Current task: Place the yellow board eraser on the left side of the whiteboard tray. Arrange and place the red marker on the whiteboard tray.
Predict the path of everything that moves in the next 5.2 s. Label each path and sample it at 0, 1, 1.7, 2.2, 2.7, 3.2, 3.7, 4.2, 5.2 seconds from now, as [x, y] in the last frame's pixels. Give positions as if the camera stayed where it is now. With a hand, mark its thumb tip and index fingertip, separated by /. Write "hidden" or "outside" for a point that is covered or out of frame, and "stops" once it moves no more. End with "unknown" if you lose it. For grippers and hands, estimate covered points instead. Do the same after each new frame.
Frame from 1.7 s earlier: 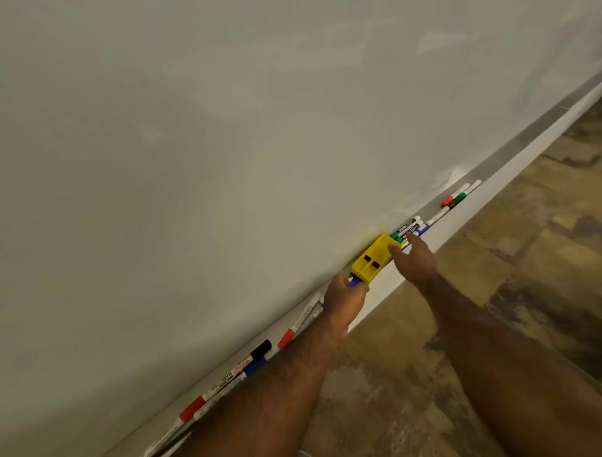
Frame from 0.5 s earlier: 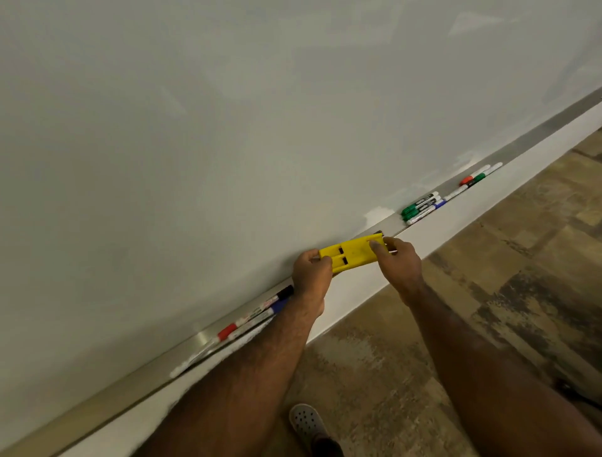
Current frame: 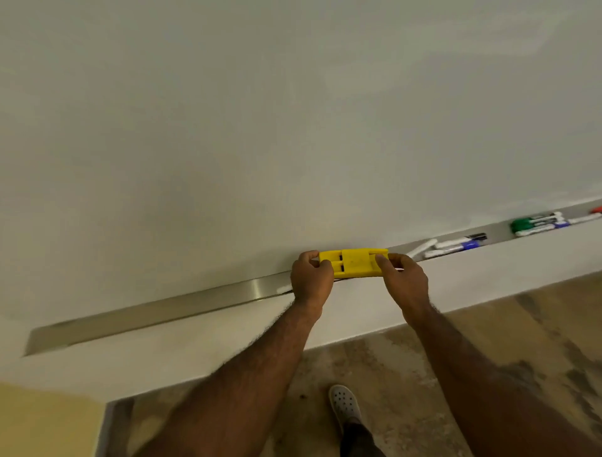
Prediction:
yellow board eraser: [354, 263] [160, 301] [159, 306] [155, 310] stops
red-capped marker: [307, 280] [307, 280] [307, 280] [307, 280] [307, 280] [314, 278] [314, 270] [285, 278] [250, 303]
red-capped marker: [421, 248] [421, 248] [421, 248] [421, 248] [421, 248] [407, 260] [401, 252] [330, 253] [251, 296]
left hand: [322, 263]/[319, 252] [125, 322]/[119, 306] [156, 313]/[152, 301] [243, 294]/[249, 287] [291, 286]/[290, 274] [311, 276]/[313, 272] [316, 272]/[318, 257] [293, 277]/[282, 268] [236, 299]/[240, 292]
right hand: [380, 255]/[385, 258] [175, 307]/[184, 293] [203, 304]/[210, 294] [285, 294]/[285, 298] [346, 285]/[347, 283] [414, 255]/[407, 245] [415, 255]/[408, 246] [343, 254]/[335, 243] [261, 291]/[248, 290]

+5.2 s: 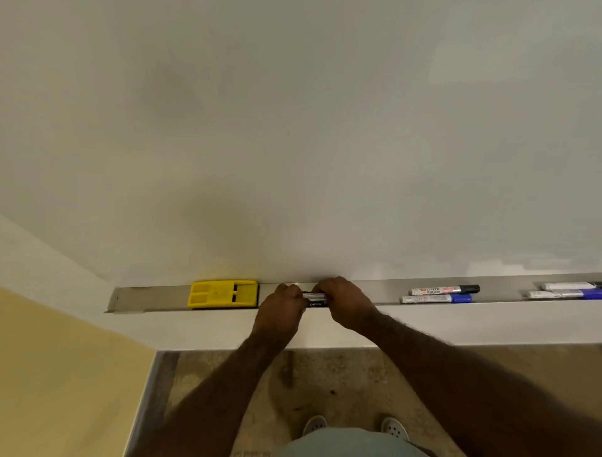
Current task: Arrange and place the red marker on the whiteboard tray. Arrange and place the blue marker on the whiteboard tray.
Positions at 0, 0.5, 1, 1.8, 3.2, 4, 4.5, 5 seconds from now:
red-capped marker: [312, 296] [300, 296] stops
blue-capped marker: [436, 299] [436, 299] [436, 299] [480, 300] [413, 301] [401, 302] [407, 300] [407, 300]
blue-capped marker: [564, 295] [564, 295] [564, 295] [567, 300] [511, 285] [399, 293] [407, 292] [407, 292]
black-capped marker: [445, 290] [445, 290] [445, 290] [445, 290] [445, 290] [445, 290] [445, 290] [539, 297]
left hand: [304, 303]/[307, 295] [352, 297]/[353, 293] [450, 294]/[448, 289] [478, 303]/[479, 291] [403, 303]/[408, 295] [381, 302]/[383, 299] [439, 294]/[441, 293] [532, 296]/[539, 289]
right hand: [330, 298]/[316, 294] [406, 293]/[405, 285] [483, 302]/[487, 291] [569, 294]/[565, 299] [514, 293]/[522, 281] [420, 302]/[410, 286] [502, 281]/[501, 278] [589, 280]/[589, 291]

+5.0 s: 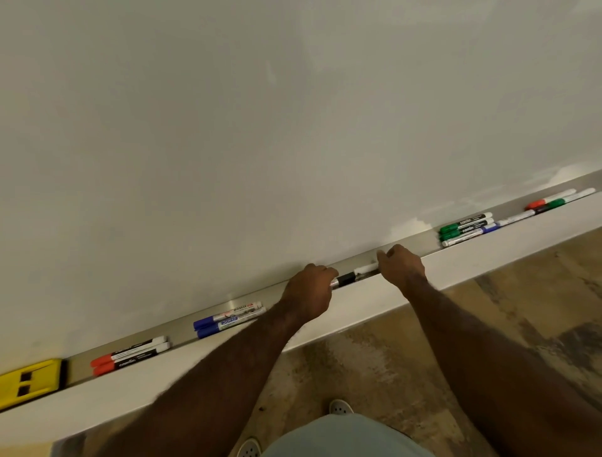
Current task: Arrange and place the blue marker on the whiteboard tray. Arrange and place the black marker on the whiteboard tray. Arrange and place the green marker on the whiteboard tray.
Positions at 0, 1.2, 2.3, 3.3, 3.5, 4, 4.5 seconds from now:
black-capped marker: [337, 282] [322, 288] stops
black-capped marker: [374, 267] [323, 269] [325, 278] stops
pair of green-capped markers: [466, 225] [466, 225] [466, 225] [464, 225] [462, 224] [446, 229] [430, 234]
left hand: [328, 284]/[336, 274] [305, 298]/[313, 293] [319, 281]/[326, 273] [448, 227]/[441, 225] [453, 231]/[448, 233] [438, 233]/[432, 227] [404, 242]/[404, 237]
right hand: [380, 251]/[389, 258] [339, 273]/[323, 262] [377, 276]/[373, 268] [489, 219]/[488, 210] [481, 223]/[481, 214] [467, 231]/[461, 216] [445, 235]/[437, 232]

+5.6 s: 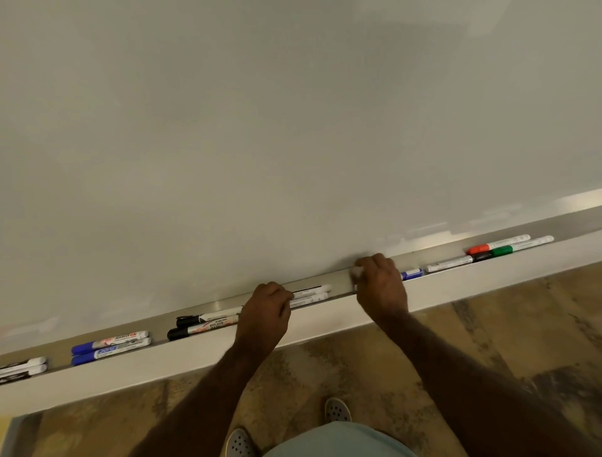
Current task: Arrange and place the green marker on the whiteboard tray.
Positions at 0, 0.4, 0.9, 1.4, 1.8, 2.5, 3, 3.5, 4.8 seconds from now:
blue-capped marker: [410, 274] [410, 274] [403, 276] [382, 269] [284, 291] [110, 337] [104, 335] stops
black-capped marker: [457, 262] [457, 262] [446, 268] [425, 264] [349, 280] [207, 308] [202, 311] [210, 308] [210, 308]
left hand: [287, 302]/[292, 297] [369, 284]/[371, 272] [391, 287]/[388, 271] [375, 283]/[372, 276] [295, 300]/[285, 296] [113, 332]/[79, 326] [110, 329]/[98, 327] [210, 299]/[209, 295] [487, 254]/[488, 244]
right hand: [359, 272]/[357, 264] [437, 261]/[439, 260] [425, 263]/[433, 266] [418, 278]/[428, 275] [353, 300]/[353, 284] [226, 310]/[221, 301] [227, 324]/[222, 305] [287, 302]/[292, 292] [489, 251]/[528, 233]

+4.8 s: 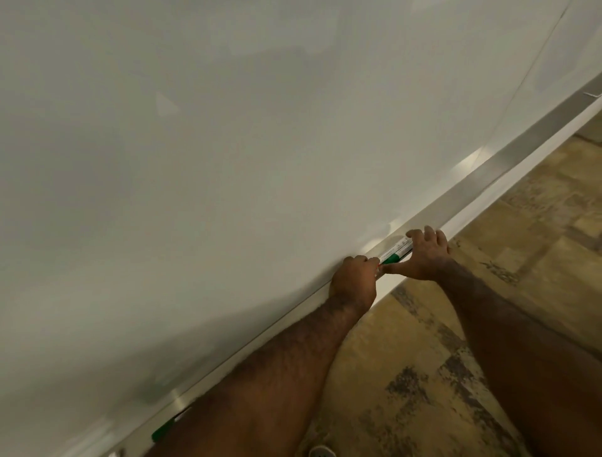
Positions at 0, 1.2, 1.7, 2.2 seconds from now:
red-capped marker: [390, 252] [198, 378] outside outside
green-capped marker: [403, 253] [232, 355] [166, 415] [160, 425]
left hand: [376, 275]/[375, 263] [172, 425]/[175, 394] outside outside
right hand: [380, 266]/[408, 232] [198, 391]/[243, 324] [123, 454]/[191, 384] [117, 456]/[181, 396]

